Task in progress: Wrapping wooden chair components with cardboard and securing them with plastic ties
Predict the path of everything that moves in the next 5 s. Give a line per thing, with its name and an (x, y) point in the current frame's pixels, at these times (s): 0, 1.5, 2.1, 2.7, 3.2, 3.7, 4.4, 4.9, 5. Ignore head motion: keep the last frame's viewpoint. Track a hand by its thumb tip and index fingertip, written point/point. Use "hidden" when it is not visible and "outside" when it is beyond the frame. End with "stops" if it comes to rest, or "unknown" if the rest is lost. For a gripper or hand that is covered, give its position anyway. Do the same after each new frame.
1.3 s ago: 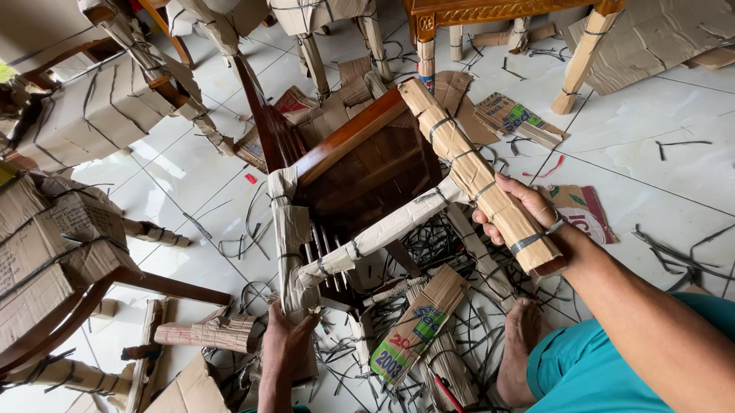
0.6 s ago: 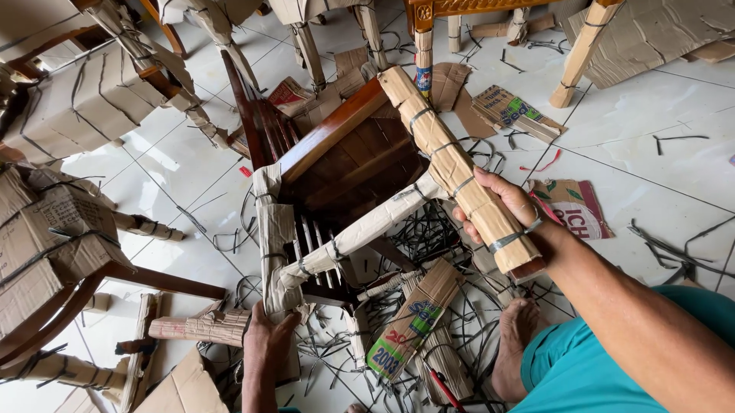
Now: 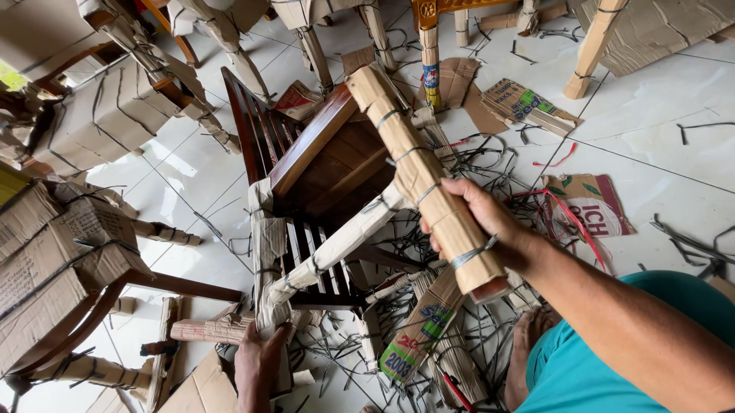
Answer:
dark wooden chair with cardboard-wrapped legs: (339, 189) (348, 201) (332, 207) (343, 194) (347, 197) (357, 199) (364, 193) (368, 190) (369, 190)
cardboard strip with green print: (421, 326) (421, 326) (421, 326) (421, 326) (421, 326) (421, 326) (421, 326) (511, 255) (525, 225)
left hand: (287, 327)/(270, 331) (360, 260)/(300, 218) (301, 313)/(279, 288) unknown
right hand: (444, 181)/(418, 206) (448, 208)/(467, 188) (466, 255)/(494, 243) (474, 280)/(508, 278) (475, 266)/(486, 264) (482, 228)/(504, 211) (550, 198)/(535, 215) (523, 252)/(522, 264) (545, 233)/(547, 239)

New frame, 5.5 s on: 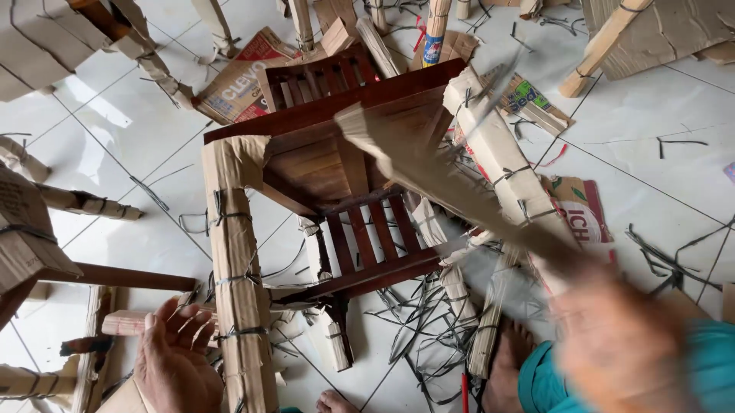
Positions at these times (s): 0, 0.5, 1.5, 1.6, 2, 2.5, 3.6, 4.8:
cardboard strip with green print: (459, 195) (391, 298) (379, 219) (389, 233) (408, 265) (403, 260) (398, 271) (404, 272)
left hand: (151, 319)/(176, 303) (375, 387)/(367, 378) unknown
right hand: (549, 257)/(534, 217) (459, 329)/(443, 301) (418, 237)/(400, 231) (412, 248)/(397, 244) (410, 288)/(405, 287) (413, 283)/(402, 277) (425, 277)/(431, 279) (421, 277)/(423, 269)

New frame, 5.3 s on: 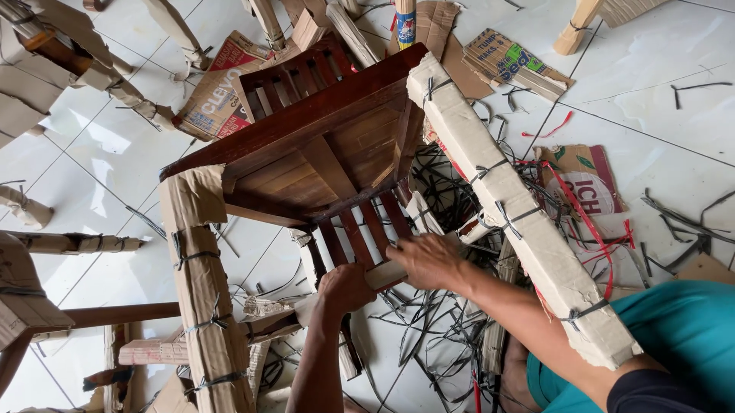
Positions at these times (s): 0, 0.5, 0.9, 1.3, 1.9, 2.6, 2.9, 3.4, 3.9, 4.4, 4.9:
black plastic tie: hidden hidden hidden hidden hidden hidden hidden (411, 319) (432, 305) (464, 318) (442, 380)
left hand: (374, 295)/(366, 281) (379, 292)/(367, 272) (377, 290)/(370, 273) (389, 285)/(386, 267) (410, 272)/(402, 268) (432, 272)/(414, 257) (425, 245)/(411, 275) (436, 250)/(418, 254) (435, 246)/(420, 256) (439, 253)/(420, 259) (432, 269)/(412, 256)
right hand: (410, 273)/(396, 257) (395, 290)/(399, 265) (419, 269)/(413, 256) (422, 272)/(424, 270) (425, 265)/(413, 249) (462, 303)/(462, 300) (493, 267)/(491, 261) (419, 322)/(418, 310) (453, 312)/(449, 318) (472, 328)/(473, 335) (463, 405)/(466, 412)

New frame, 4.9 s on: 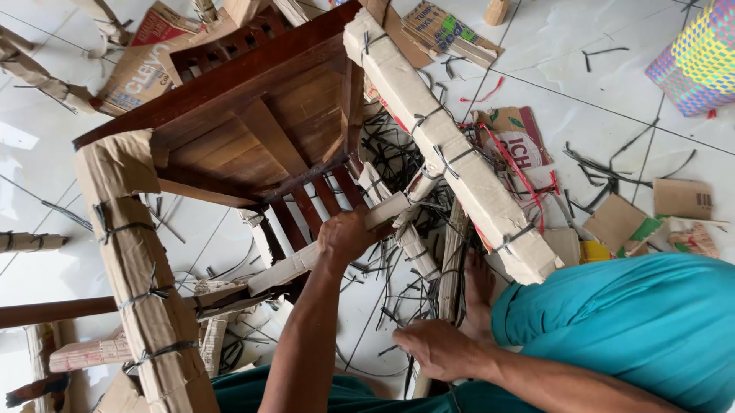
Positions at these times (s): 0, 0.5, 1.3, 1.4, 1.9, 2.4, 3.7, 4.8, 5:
black plastic tie: (399, 330) (469, 364) (427, 268) (418, 261) (379, 230) (378, 239) (382, 236) stops
left hand: (382, 231)/(363, 221) (369, 233)/(364, 218) (382, 237)/(369, 221) (380, 236)/(367, 220) (377, 229)/(387, 229) (382, 215)/(380, 230) (385, 231)/(379, 236) stops
right hand: (418, 351)/(421, 356) outside (446, 282)/(433, 279) (438, 279)/(423, 275) (407, 257)/(382, 247) (405, 264)/(385, 261) (389, 242)/(386, 240) (395, 245)/(392, 240) (395, 243)/(390, 240)

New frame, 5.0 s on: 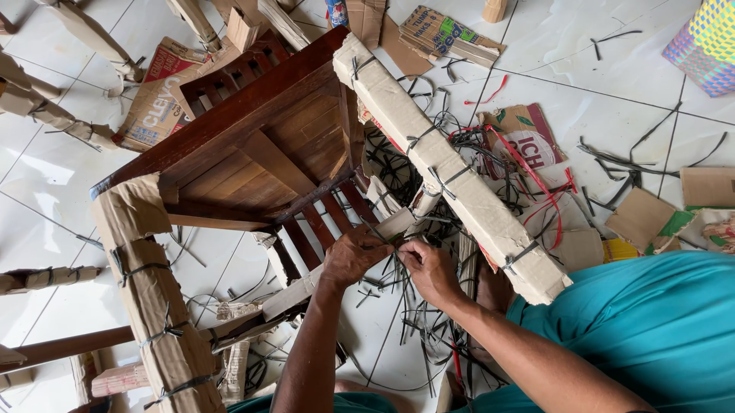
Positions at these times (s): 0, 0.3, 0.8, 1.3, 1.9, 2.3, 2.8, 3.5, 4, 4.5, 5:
black plastic tie: (393, 245) (391, 246) (383, 244) (383, 244) (388, 246) (388, 247) (386, 248) (408, 268) (415, 295) (400, 260) (386, 238)
left hand: (393, 245)/(388, 251) (392, 247)/(387, 252) (389, 254)/(383, 232) (388, 250)/(392, 245) (391, 251)/(389, 251) (390, 251)/(388, 253) (390, 249)/(388, 252) (390, 249)/(387, 251) (391, 248)/(389, 252) (392, 228)/(386, 232) (390, 217)/(386, 221)
right hand: (403, 255)/(398, 252) (400, 251)/(396, 251) (402, 246)/(394, 244) (396, 250)/(393, 252) (397, 258)/(398, 257) (398, 252)/(395, 256) (394, 262)/(396, 263) (437, 295)/(425, 282) (489, 380)/(465, 383) (416, 260)/(417, 277) (393, 243)/(388, 235)

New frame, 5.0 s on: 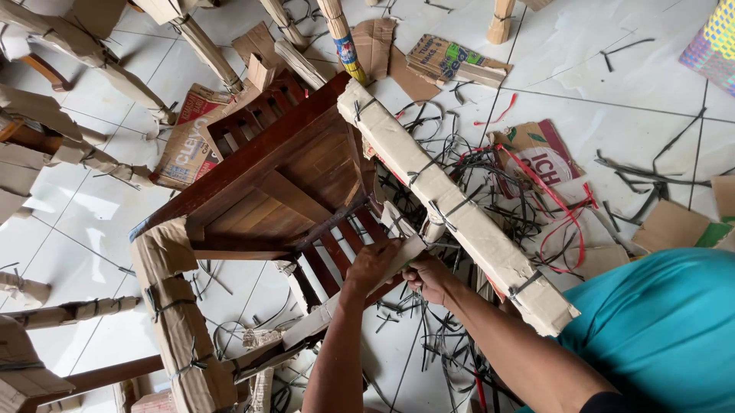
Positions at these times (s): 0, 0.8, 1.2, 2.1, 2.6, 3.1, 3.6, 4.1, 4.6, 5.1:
left hand: (400, 242)/(397, 246) (416, 277)/(415, 274) (414, 285)/(420, 292) (414, 282)/(415, 282) (399, 284)/(401, 280) (413, 284)/(411, 283) (400, 276)/(415, 281) (388, 247)/(372, 259) (386, 245)/(385, 251) (390, 244)/(370, 272)
right hand: (408, 266)/(404, 258) (430, 286)/(423, 293) (435, 293)/(424, 290) (430, 293)/(408, 271) (426, 286)/(410, 273) (411, 270)/(412, 269) (423, 259)/(425, 255) (431, 260)/(428, 266) (418, 288)/(408, 279) (422, 282)/(416, 287)

